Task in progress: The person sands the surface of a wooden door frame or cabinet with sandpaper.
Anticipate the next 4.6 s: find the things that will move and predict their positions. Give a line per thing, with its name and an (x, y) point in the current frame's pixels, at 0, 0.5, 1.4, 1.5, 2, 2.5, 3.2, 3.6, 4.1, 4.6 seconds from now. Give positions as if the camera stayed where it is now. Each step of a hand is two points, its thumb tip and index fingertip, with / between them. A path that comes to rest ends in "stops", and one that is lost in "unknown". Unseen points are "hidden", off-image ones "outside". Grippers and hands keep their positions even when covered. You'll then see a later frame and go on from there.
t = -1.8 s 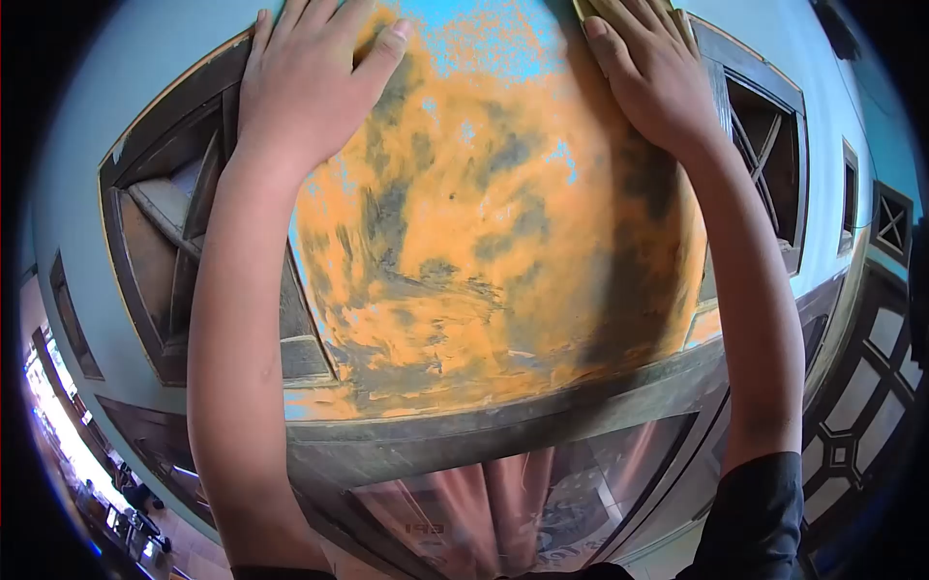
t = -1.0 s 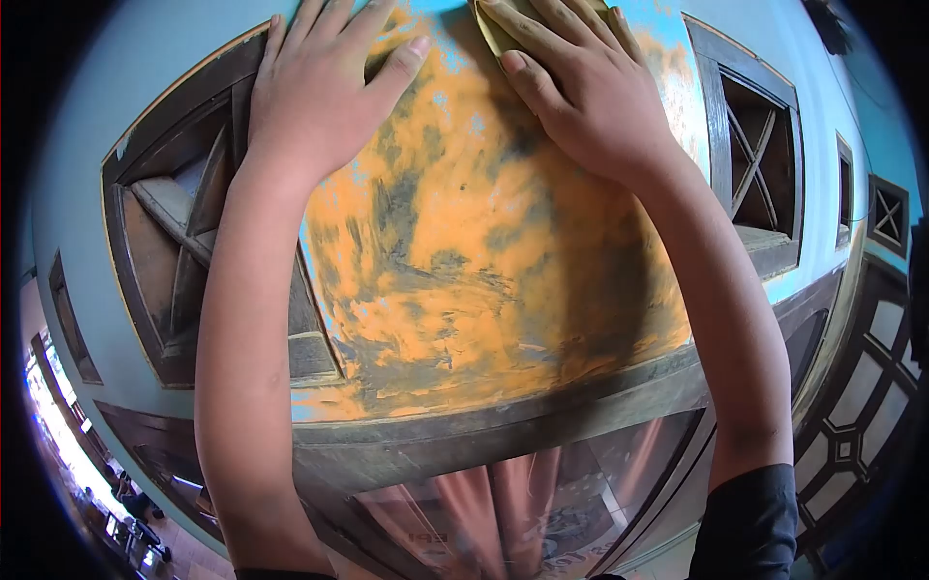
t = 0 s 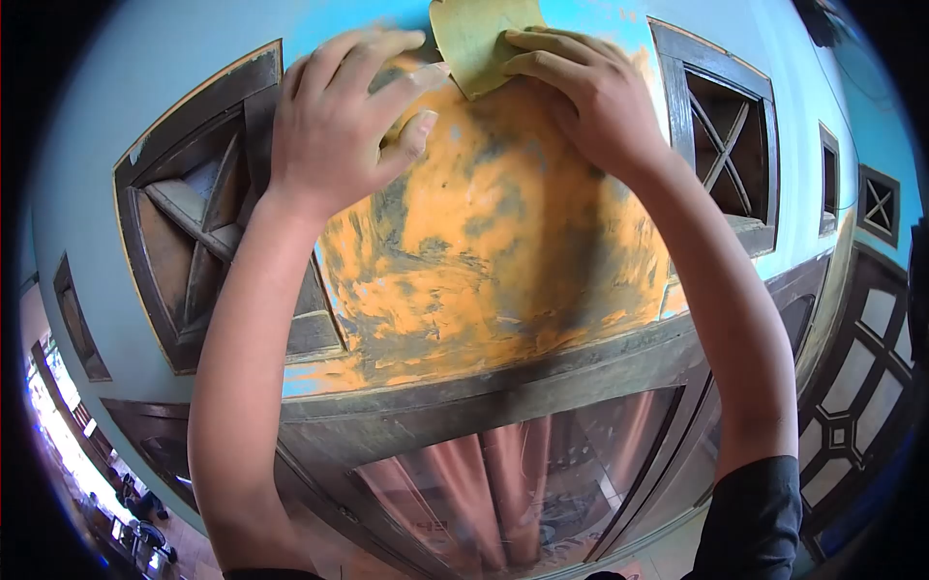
yellow-green sandpaper sheet: (486, 41) (513, 20) (528, 31) (530, 32) (538, 38) (469, 93) (384, 210) (534, 205) (519, 206) (454, 89)
left hand: (422, 114)/(439, 78) (508, 18)/outside (551, 7)/outside unknown
right hand: (540, 86)/(518, 58) (574, 73)/(549, 50) (647, 37)/(643, 5) (667, 45)/(661, 10) (676, 41)/(662, 11) (648, 36)/(647, 6) (571, 166)/(561, 107) (611, 113)/(612, 58) unknown

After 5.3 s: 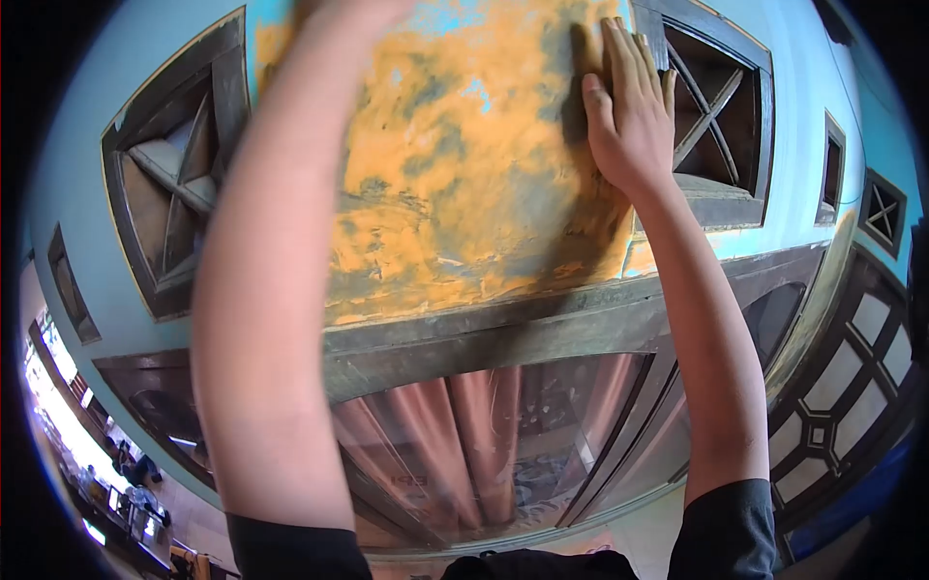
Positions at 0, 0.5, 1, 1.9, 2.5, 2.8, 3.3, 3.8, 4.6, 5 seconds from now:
yellow-green sandpaper sheet: hidden hidden (450, 5) outside outside outside outside outside outside outside
left hand: outside outside (417, 93)/(420, 51) (384, 281)/(376, 220) stops
right hand: (593, 81)/(609, 23) (606, 92)/(615, 38) (371, 100)/(336, 32) outside outside outside (382, 14)/outside (437, 22)/outside outside outside

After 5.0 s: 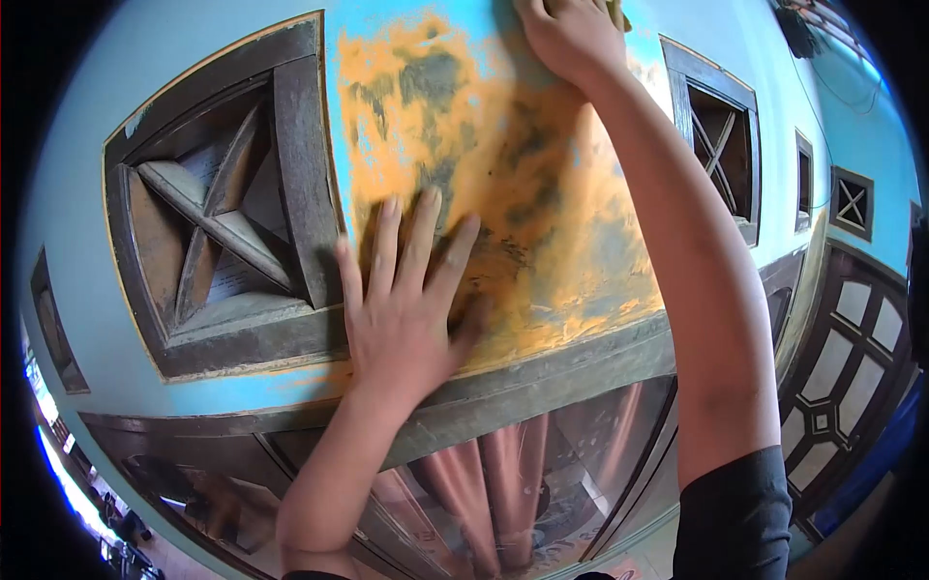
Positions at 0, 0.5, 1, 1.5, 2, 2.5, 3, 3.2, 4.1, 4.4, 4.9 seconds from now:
yellow-green sandpaper sheet: (595, 12) outside (472, 5) (519, 16) (565, 31) (586, 42) (421, 102) (381, 170) (379, 167) (444, 94) (606, 75)
left hand: (474, 300)/(467, 219) (454, 180)/(433, 97) (465, 233)/(439, 141) (464, 249)/(441, 161) unknown
right hand: outside (385, 15)/outside (344, 11)/outside outside (511, 58)/(515, 1) (546, 72)/(544, 17) (419, 227)/(373, 156) (403, 290)/(351, 223) (399, 284)/(337, 203) (428, 197)/(392, 104) (567, 114)/(567, 50)

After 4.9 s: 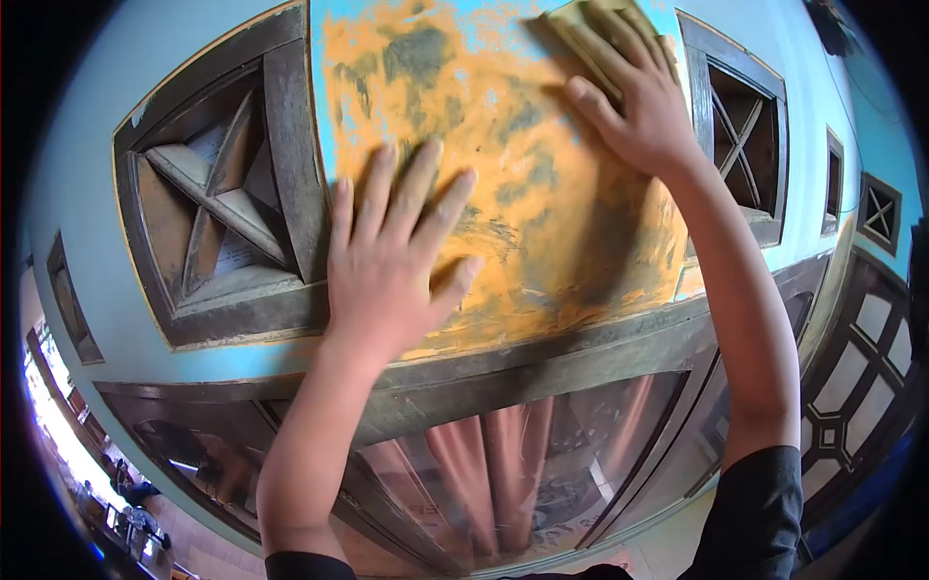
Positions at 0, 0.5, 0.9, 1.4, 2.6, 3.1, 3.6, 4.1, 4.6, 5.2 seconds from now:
yellow-green sandpaper sheet: (610, 46) (370, 41) (370, 18) (486, 90) hidden (494, 16) (502, 19) (510, 22) (493, 137) (473, 280)
left hand: (472, 258)/(466, 172) (486, 292)/(478, 213) (468, 305)/(463, 229) (520, 292)/(524, 199) unknown
right hand: (567, 88)/(567, 20) (342, 96)/(326, 31) (327, 55)/(320, 3) (542, 159)/(516, 128) (642, 97)/(645, 50) (626, 131)/(636, 85) (623, 146)/(639, 94) (630, 156)/(647, 104) (626, 170)/(641, 118) (615, 273)/(629, 218)

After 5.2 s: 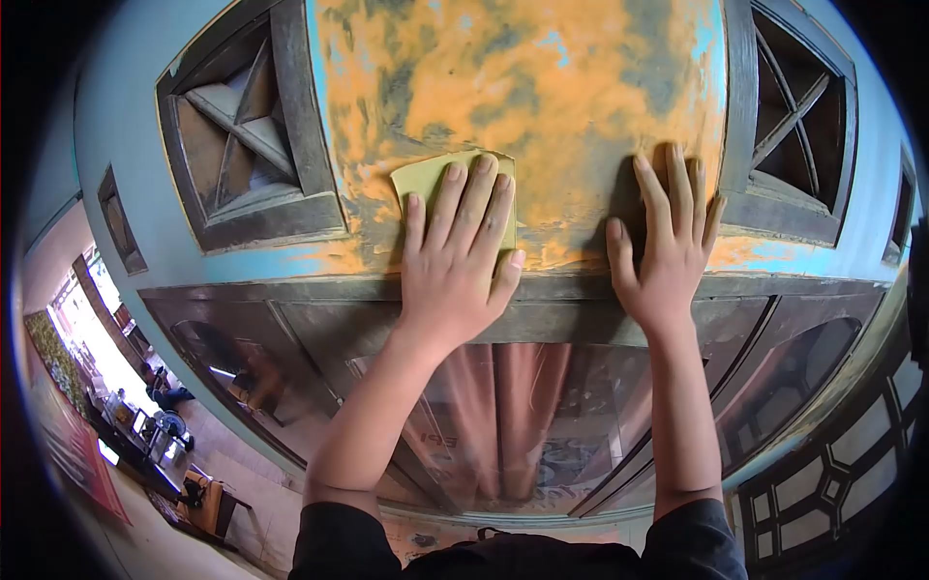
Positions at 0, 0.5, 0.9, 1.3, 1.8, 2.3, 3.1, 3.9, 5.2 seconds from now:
yellow-green sandpaper sheet: (454, 203) (339, 248) (319, 258) (313, 258) (342, 286) (340, 268) (425, 255) (581, 76) (643, 7)
left hand: (510, 252)/(498, 177) (403, 269)/(347, 214) (377, 283)/(328, 230) (367, 285)/(323, 229) (400, 312)/(354, 256) (403, 292)/(352, 235) (480, 315)/(466, 237) (444, 166)/(440, 90) (444, 12)/outside
right hand: (618, 219)/(637, 158) (591, 300)/(621, 247) (579, 298)/(626, 247) (570, 298)/(626, 246) (552, 296)/(609, 243) (552, 304)/(608, 251) (569, 308)/(604, 260) (536, 109)/(538, 36) (583, 10)/outside

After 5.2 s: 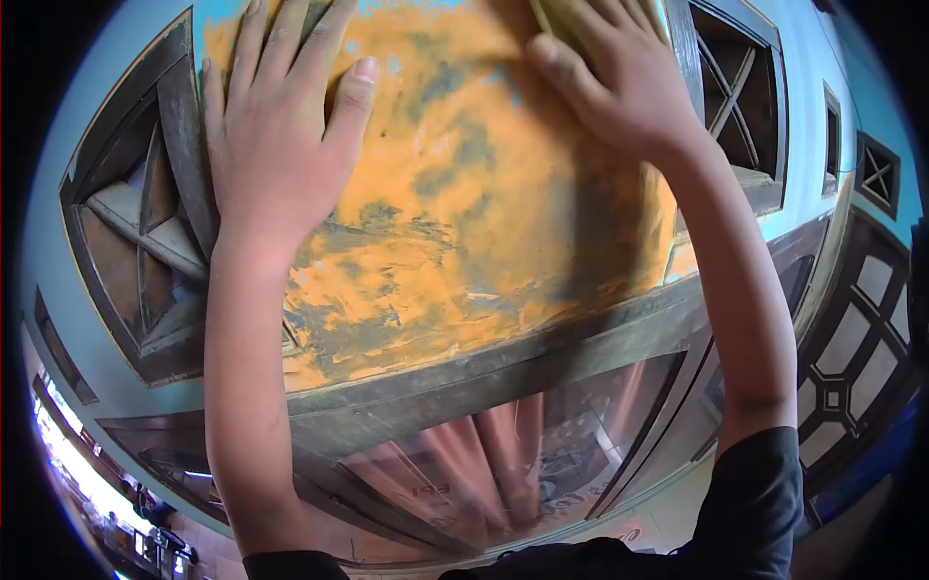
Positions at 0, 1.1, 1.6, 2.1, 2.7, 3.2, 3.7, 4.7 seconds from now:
yellow-green sandpaper sheet: (598, 23) (534, 86) (484, 191) (612, 22) outside hidden hidden hidden
left hand: (366, 55)/outside (346, 224)/(338, 135) (349, 240)/(328, 153) (376, 251)/(350, 156) unknown
right hand: (534, 34)/outside (462, 194)/(440, 74) (454, 266)/(410, 156) (544, 69)/outside (449, 31)/outside outside outside outside

